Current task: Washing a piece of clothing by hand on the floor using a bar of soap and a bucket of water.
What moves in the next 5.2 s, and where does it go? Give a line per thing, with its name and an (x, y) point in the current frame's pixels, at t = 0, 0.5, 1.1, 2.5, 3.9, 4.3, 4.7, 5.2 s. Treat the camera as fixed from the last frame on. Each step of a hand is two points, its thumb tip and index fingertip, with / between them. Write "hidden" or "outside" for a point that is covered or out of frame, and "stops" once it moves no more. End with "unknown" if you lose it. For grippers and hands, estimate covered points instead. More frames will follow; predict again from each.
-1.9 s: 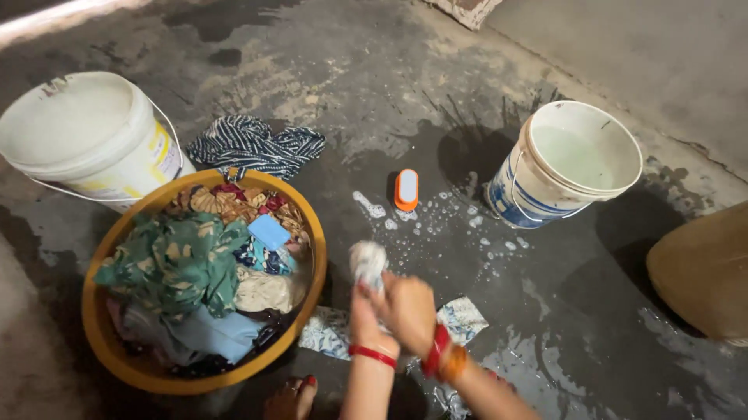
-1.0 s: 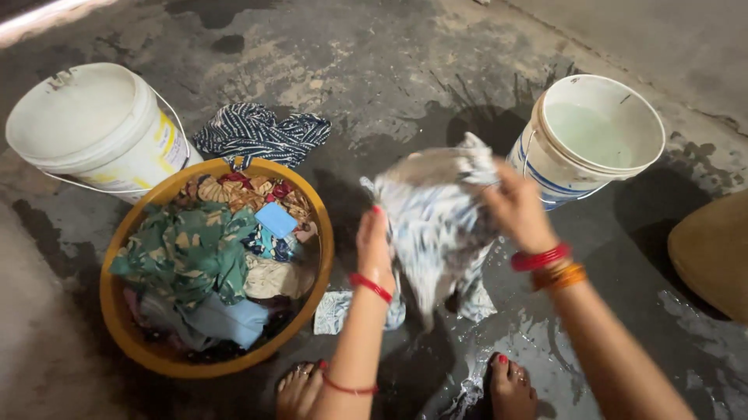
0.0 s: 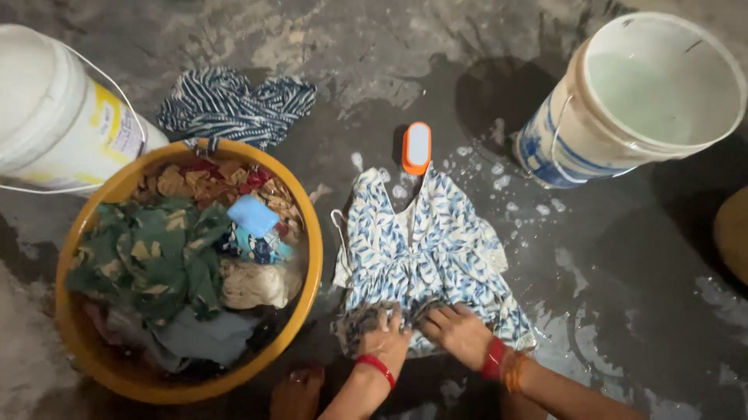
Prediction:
white dress with blue leaf print: (423, 262) (428, 268) (420, 258) (434, 227) (441, 242) (436, 254) (448, 244) (436, 228)
orange and white scrub brush: (416, 148) (416, 148) (416, 148) (482, 251) (476, 279) (509, 289) (430, 300) (531, 336)
left hand: (398, 337)/(404, 326) (427, 331)/(440, 324) (409, 290)/(406, 267) (388, 321)/(387, 289) (367, 318)/(359, 313) (367, 327)/(359, 319) (359, 325)/(354, 315) (367, 315)/(356, 310)
right hand: (441, 347)/(431, 324) (489, 395)/(494, 393) (497, 233)/(489, 211) (487, 263)/(474, 239) (474, 292)/(465, 271) (492, 299)/(485, 274) (436, 312)/(418, 291) (338, 271)/(337, 248)

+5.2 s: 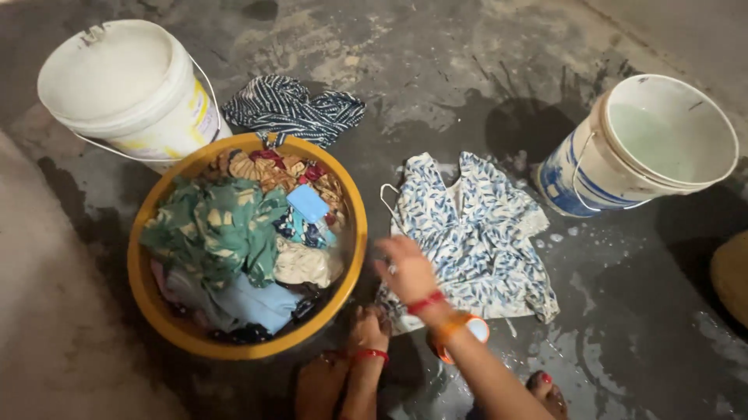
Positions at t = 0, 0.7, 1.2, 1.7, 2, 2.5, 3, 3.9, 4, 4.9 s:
white dress with blue leaf print: (467, 243) (463, 245) (466, 251) (466, 253) (459, 255) (458, 257) (467, 244) (466, 252) (467, 253) (469, 242)
blue soap bar: (307, 203) (394, 234) (401, 323) (415, 320) (410, 319) (487, 302) (382, 316) (393, 321) (442, 307) (296, 246)
left hand: (386, 321)/(376, 315) (354, 250)/(352, 250) (385, 314)/(385, 311) (367, 340)/(366, 332) (363, 342)/(361, 335) (358, 335)/(355, 335) (367, 333)/(363, 334) (373, 340)/(366, 337) (367, 334)/(363, 333) (372, 326)/(366, 321)
right hand: (379, 266)/(382, 245) (397, 241)/(396, 208) (412, 328)/(401, 308) (427, 338)/(407, 318) (428, 333)/(416, 314) (474, 311)/(477, 295) (390, 320)/(378, 302) (398, 335)/(385, 318) (425, 320)/(416, 308) (332, 271)/(336, 231)

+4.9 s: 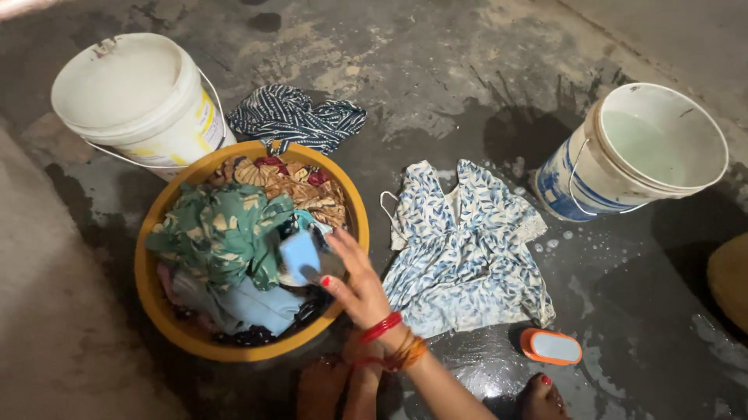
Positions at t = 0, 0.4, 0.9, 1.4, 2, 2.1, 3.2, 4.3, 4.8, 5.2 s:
white dress with blue leaf print: (467, 249) (461, 259) (461, 258) (466, 251) (460, 257) (460, 260) (464, 265) (463, 263) (464, 261) (467, 257)
orange and white scrub brush: (550, 346) (548, 352) (454, 320) (431, 311) (462, 317) (455, 317) (394, 307) (407, 267) (413, 262) (393, 296)
blue soap bar: (300, 257) (272, 257) stops
left hand: (375, 334)/(369, 330) (386, 337)/(368, 326) (364, 321)/(357, 326) (369, 349)/(375, 329) (378, 363)/(376, 338) (378, 368)/(377, 340) (381, 367)/(378, 352) (376, 373)/(374, 354) (378, 374)/(374, 354) (389, 341)/(382, 329)
right hand: (336, 279)/(339, 241) (539, 357)/(530, 323) (445, 333)/(442, 295) (435, 326)/(421, 303) (452, 324)/(438, 296) (455, 326)/(439, 296) (401, 312)/(390, 298) (414, 280)/(392, 268) (420, 277)/(397, 264) (399, 316)/(384, 299)

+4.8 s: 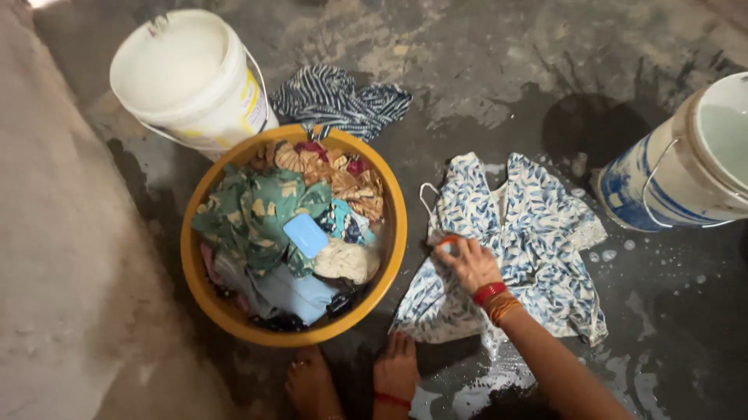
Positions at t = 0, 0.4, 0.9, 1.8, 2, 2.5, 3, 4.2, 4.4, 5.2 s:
orange and white scrub brush: (453, 250) (431, 284) (462, 244) (495, 265) (564, 250) (548, 241) (527, 272) (574, 293) (610, 297) (614, 323)
left hand: (409, 358)/(407, 337) (422, 326)/(416, 314) (427, 309)/(413, 279) (472, 294)/(468, 262) (476, 295)/(468, 262) (474, 294)/(467, 263) (468, 294)/(465, 265) (475, 309)/(480, 301) (475, 315)/(478, 299) (465, 294)/(469, 289)
right hand: (459, 264)/(436, 249) (435, 303)/(420, 284) (466, 255)/(445, 243) (498, 280)/(484, 261) (556, 263)/(545, 241) (545, 253)/(532, 239) (522, 294)/(514, 270) (562, 300)/(563, 279) (597, 304)/(620, 282) (600, 321)/(638, 311)

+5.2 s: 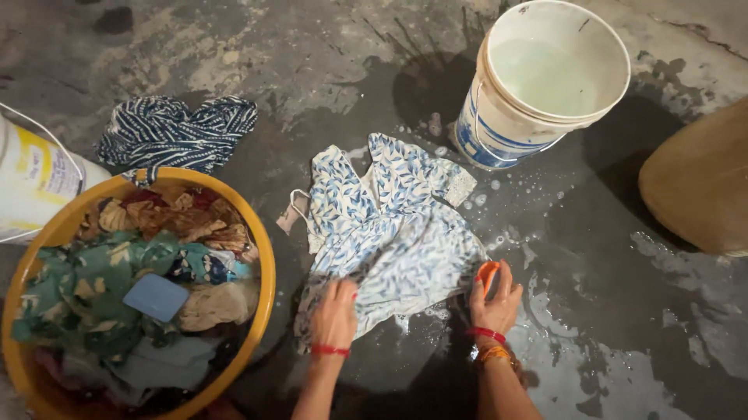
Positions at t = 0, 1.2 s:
white dress with blue leaf print: (392, 239) (384, 226)
orange and white scrub brush: (489, 278) (426, 253)
right hand: (477, 279)/(504, 261) (429, 274)/(417, 255)

